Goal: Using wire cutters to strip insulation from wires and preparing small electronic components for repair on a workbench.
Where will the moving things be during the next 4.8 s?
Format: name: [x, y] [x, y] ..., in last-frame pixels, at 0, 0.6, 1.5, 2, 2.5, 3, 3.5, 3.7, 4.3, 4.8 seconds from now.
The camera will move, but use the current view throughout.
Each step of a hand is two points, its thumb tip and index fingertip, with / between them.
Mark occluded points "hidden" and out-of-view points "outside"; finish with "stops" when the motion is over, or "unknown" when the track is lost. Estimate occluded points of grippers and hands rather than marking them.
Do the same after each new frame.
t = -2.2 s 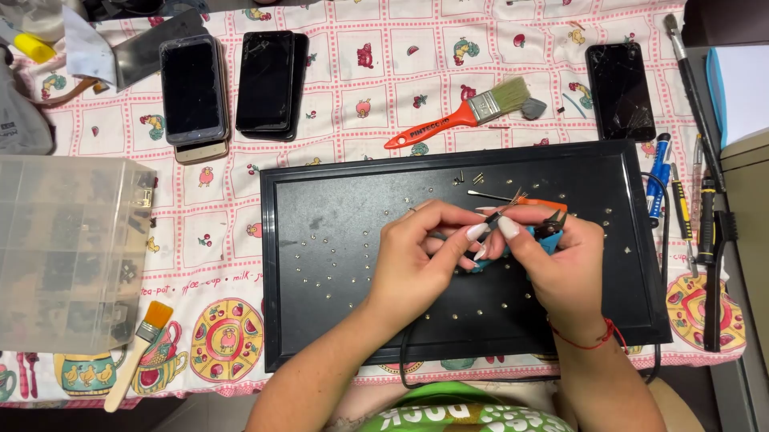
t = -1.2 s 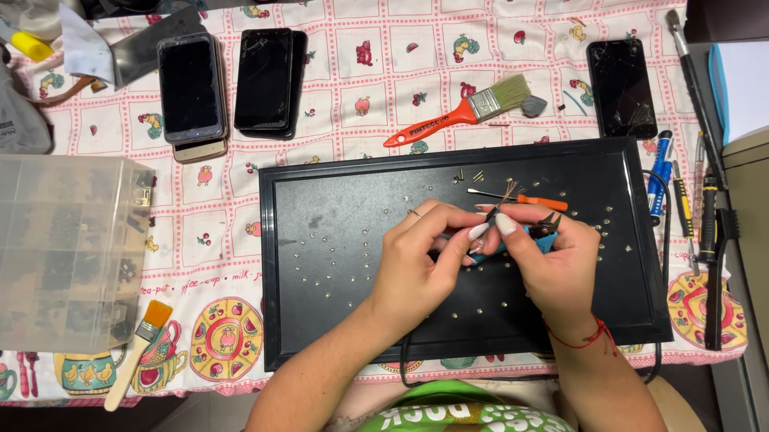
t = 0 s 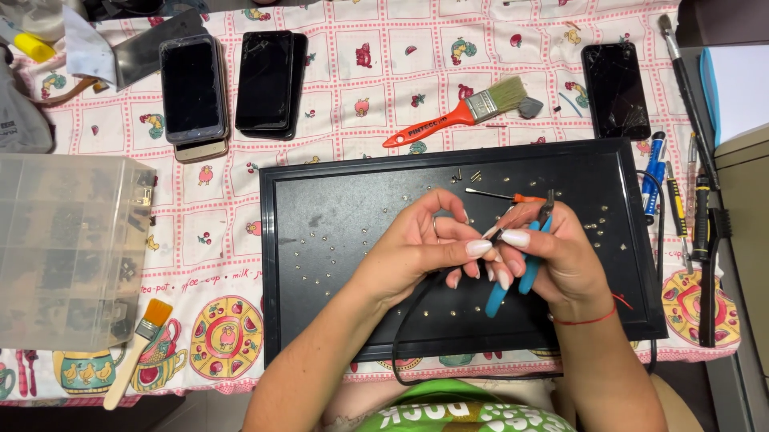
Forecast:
blue-handled wire cutters: [530, 254] [539, 234] [517, 261] [511, 241] [501, 224] [486, 238] [505, 246] stops
left hand: [480, 250]/[464, 222] [480, 225]/[477, 213] [487, 233]/[491, 226] [467, 213]/[478, 219] [472, 215]/[479, 208] [475, 220]/[489, 211] [471, 223]/[486, 218] [472, 224]/[485, 220] [477, 226]/[491, 225] [481, 233]/[492, 232]
right hand: [506, 238]/[495, 235] [503, 212]/[499, 205] [506, 223]/[486, 215] [525, 225]/[476, 217] [497, 233]/[481, 190] [491, 240]/[469, 227] [470, 251]/[476, 268] [479, 246]/[468, 268] [476, 247]/[464, 266] [465, 266]/[482, 269]

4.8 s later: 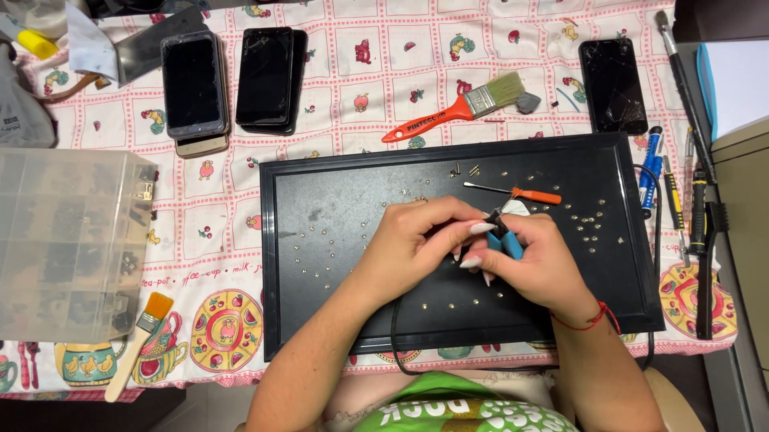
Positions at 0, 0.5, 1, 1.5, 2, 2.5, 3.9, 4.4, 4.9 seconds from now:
blue-handled wire cutters: [505, 240] [503, 230] [573, 180] [487, 218] [477, 226] [480, 224] [483, 221] [488, 219] [490, 222]
left hand: [477, 224]/[487, 222] [464, 213]/[477, 206] [448, 200]/[454, 188] [442, 194]/[456, 192] [453, 198]/[460, 194] [456, 205]/[463, 200] [460, 207]/[469, 199] [464, 208]/[477, 197] [460, 211]/[474, 203]
right hand: [461, 257]/[478, 261] [461, 234]/[478, 241] [592, 131]/[570, 154] [486, 196]/[460, 179] [465, 212]/[440, 195] [470, 211]/[446, 183] [469, 209]/[444, 180] [470, 213]/[451, 188] [473, 217]/[445, 186]

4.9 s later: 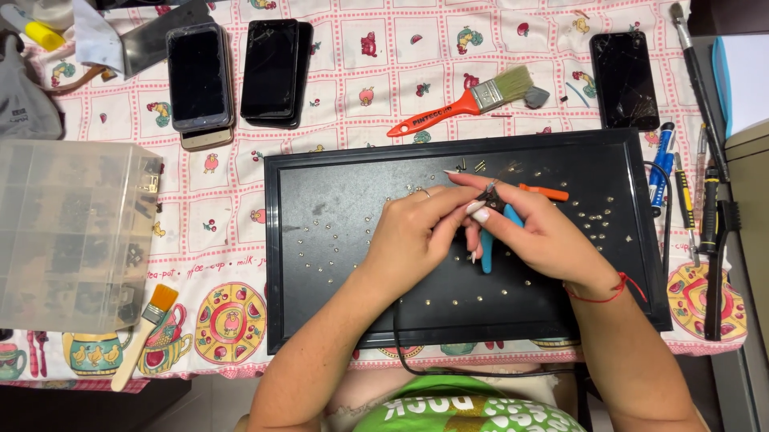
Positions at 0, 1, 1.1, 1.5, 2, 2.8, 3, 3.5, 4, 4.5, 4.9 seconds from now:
blue-handled wire cutters: [496, 217] [497, 230] [498, 231] [500, 233] [495, 218] [493, 206] [492, 202] [483, 209] [490, 207] [495, 212] [500, 211]
left hand: [465, 206]/[480, 198] [472, 206]/[484, 198] [473, 208]/[484, 199] [472, 213]/[480, 203] [453, 193]/[459, 182] [447, 180]/[459, 178] [450, 179]/[460, 178] [448, 184]/[456, 178] [456, 190]/[464, 175] [460, 200]/[475, 186] [457, 199]/[472, 185]
right hand: [479, 212]/[450, 180] [473, 228]/[447, 200] [473, 231]/[447, 200] [472, 237]/[444, 189] [480, 213]/[478, 205] [480, 213]/[464, 194] [485, 205]/[459, 196] [472, 212]/[451, 205] [474, 211]/[456, 205] [477, 219]/[463, 210] [474, 209]/[469, 201]

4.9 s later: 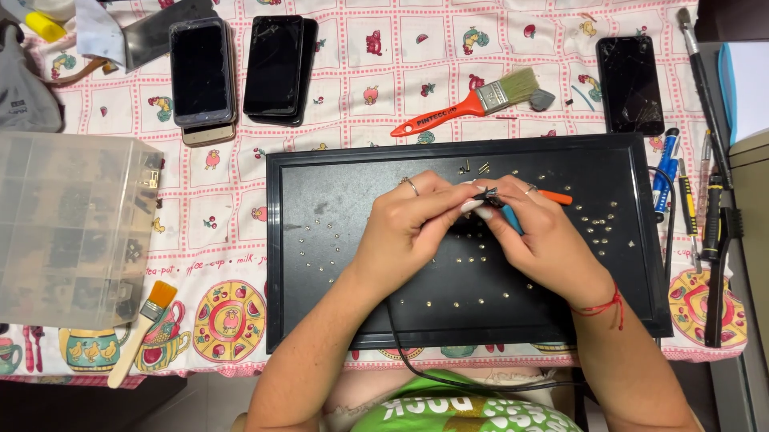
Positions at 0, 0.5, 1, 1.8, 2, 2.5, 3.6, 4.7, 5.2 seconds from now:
blue-handled wire cutters: [506, 214] [509, 219] [509, 221] [566, 177] [582, 176] [573, 173] [545, 212] [560, 213] [520, 206]
left hand: [463, 201]/[479, 187] [463, 206]/[475, 201] [462, 210]/[476, 207] [458, 191]/[467, 180] [455, 187]/[460, 178] [449, 184]/[461, 155] [441, 175]/[461, 163] [448, 182]/[466, 170] [451, 186]/[465, 182]
right hand: [480, 211]/[475, 203] [476, 225]/[471, 216] [483, 220]/[492, 230] [531, 158]/[535, 195] [571, 148]/[564, 174] [577, 153]/[552, 104] [555, 198]/[501, 190] [583, 193]/[510, 161] [537, 194]/[502, 173]

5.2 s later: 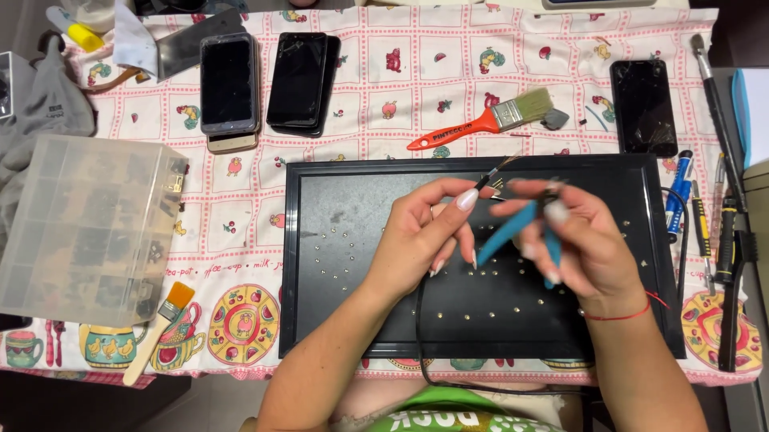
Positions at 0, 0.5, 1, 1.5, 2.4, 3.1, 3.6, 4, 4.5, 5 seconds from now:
blue-handled wire cutters: [535, 222] [512, 227] [543, 241] [528, 248] [509, 249] [522, 259] [516, 260] [515, 254] [555, 216] [510, 234]
black cable with frayed wire end: [418, 330] [418, 332] [416, 334] [414, 335] [412, 335] [411, 337] [407, 337] [407, 338] [412, 339] [406, 340]
left hand: [469, 201]/[482, 197] [473, 203]/[487, 201] [488, 223]/[503, 197] [476, 206]/[489, 189] [483, 217]/[496, 194] [492, 228]/[509, 208] [481, 234]/[497, 214] [476, 228]/[495, 210] [469, 203]/[483, 197] [473, 206]/[479, 191]
right hand: [552, 211]/[517, 189] [526, 229]/[536, 202] [554, 201]/[543, 212] [533, 223]/[522, 233] [497, 242]/[480, 256] [516, 244]/[496, 259] [507, 244]/[483, 258] [503, 235]/[489, 256] [560, 178]/[535, 193] [500, 227]/[478, 232]

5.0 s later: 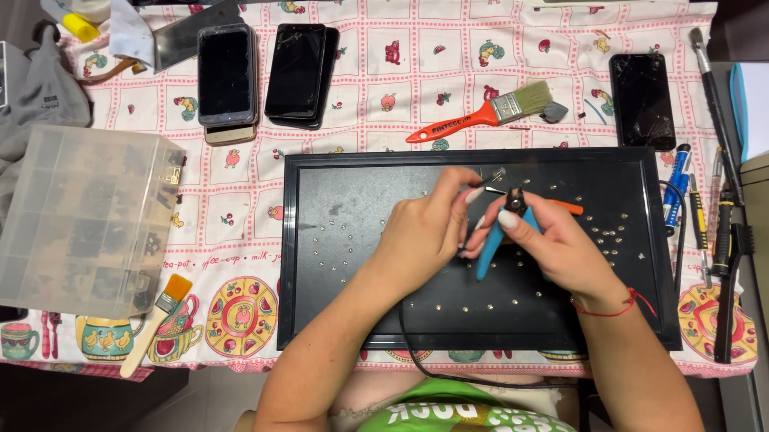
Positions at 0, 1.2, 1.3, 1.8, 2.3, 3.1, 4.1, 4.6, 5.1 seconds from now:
blue-handled wire cutters: [507, 226] [513, 255] [512, 253] [522, 227] [510, 241] [513, 255] [514, 246] [545, 211] [520, 219]
left hand: [470, 197]/[477, 183] [475, 222]/[496, 212] [476, 222]/[498, 211] [478, 213]/[498, 203] [478, 208]/[501, 200] [479, 224]/[504, 217] [471, 219]/[494, 205] [469, 196]/[487, 189] [465, 185]/[478, 171]
right hand: [497, 218]/[476, 224] [505, 239]/[476, 253] [503, 236]/[483, 261] [523, 204]/[500, 221] [499, 228]/[479, 246] [507, 241]/[471, 251] [497, 232]/[489, 251] [543, 169]/[522, 179] [517, 206]/[495, 194]

